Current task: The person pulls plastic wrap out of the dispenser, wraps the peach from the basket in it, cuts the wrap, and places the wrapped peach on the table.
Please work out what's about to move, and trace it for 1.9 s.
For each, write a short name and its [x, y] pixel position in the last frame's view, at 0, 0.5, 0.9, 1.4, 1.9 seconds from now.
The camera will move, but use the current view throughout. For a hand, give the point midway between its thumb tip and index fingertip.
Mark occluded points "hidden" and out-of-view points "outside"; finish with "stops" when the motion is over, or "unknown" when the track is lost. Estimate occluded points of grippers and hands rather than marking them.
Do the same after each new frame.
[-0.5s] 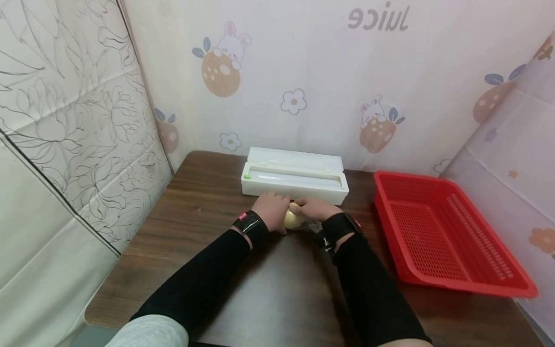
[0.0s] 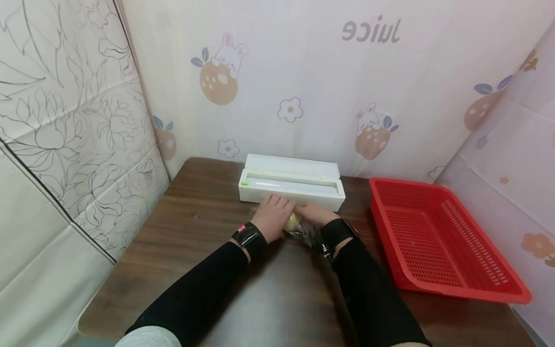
yellow peach: [290, 221] [283, 182] [289, 188] [290, 192] [297, 197]
clear plastic wrap sheet: [299, 228] [286, 174] [300, 176] [306, 181] [317, 187]
left hand: [298, 222] [296, 187] [303, 191] [305, 192] [313, 197]
right hand: [299, 212] [326, 174] [295, 179] [297, 181] [305, 181]

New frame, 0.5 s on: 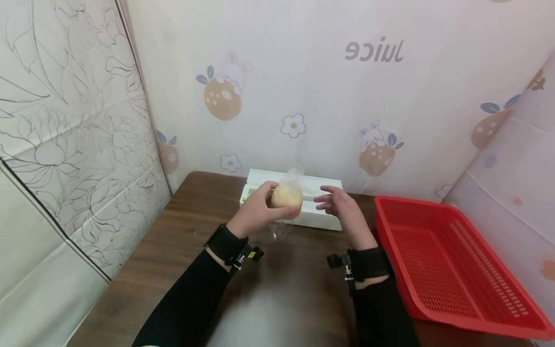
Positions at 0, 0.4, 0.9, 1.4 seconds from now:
yellow peach: [286, 198] [292, 204] [293, 208] [300, 213]
clear plastic wrap sheet: [289, 190] [304, 192] [310, 197] [322, 204]
left hand: [299, 203] [306, 207] [309, 209] [317, 215]
right hand: [330, 190] [299, 195] [301, 197] [309, 198]

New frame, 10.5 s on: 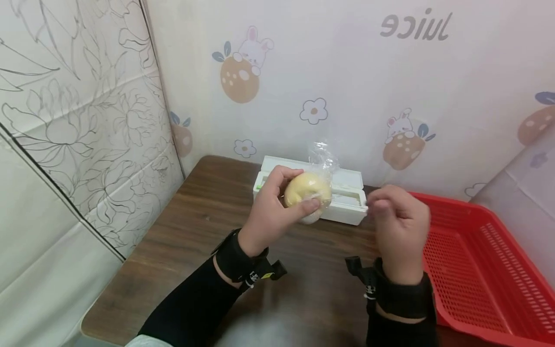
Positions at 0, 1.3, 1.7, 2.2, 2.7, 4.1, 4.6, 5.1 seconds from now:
yellow peach: [307, 195] [324, 220] [326, 221] [326, 214] [324, 211] [317, 213] [329, 207] [325, 210]
clear plastic wrap sheet: [318, 180] [349, 212] [354, 211] [354, 199] [353, 196] [343, 204] [352, 197] [349, 198]
left hand: [321, 191] [331, 227] [332, 222] [334, 212] [333, 207] [329, 203] [342, 201] [344, 214]
right hand: [366, 200] [342, 206] [335, 214] [337, 203] [337, 198] [336, 195] [354, 186] [347, 187]

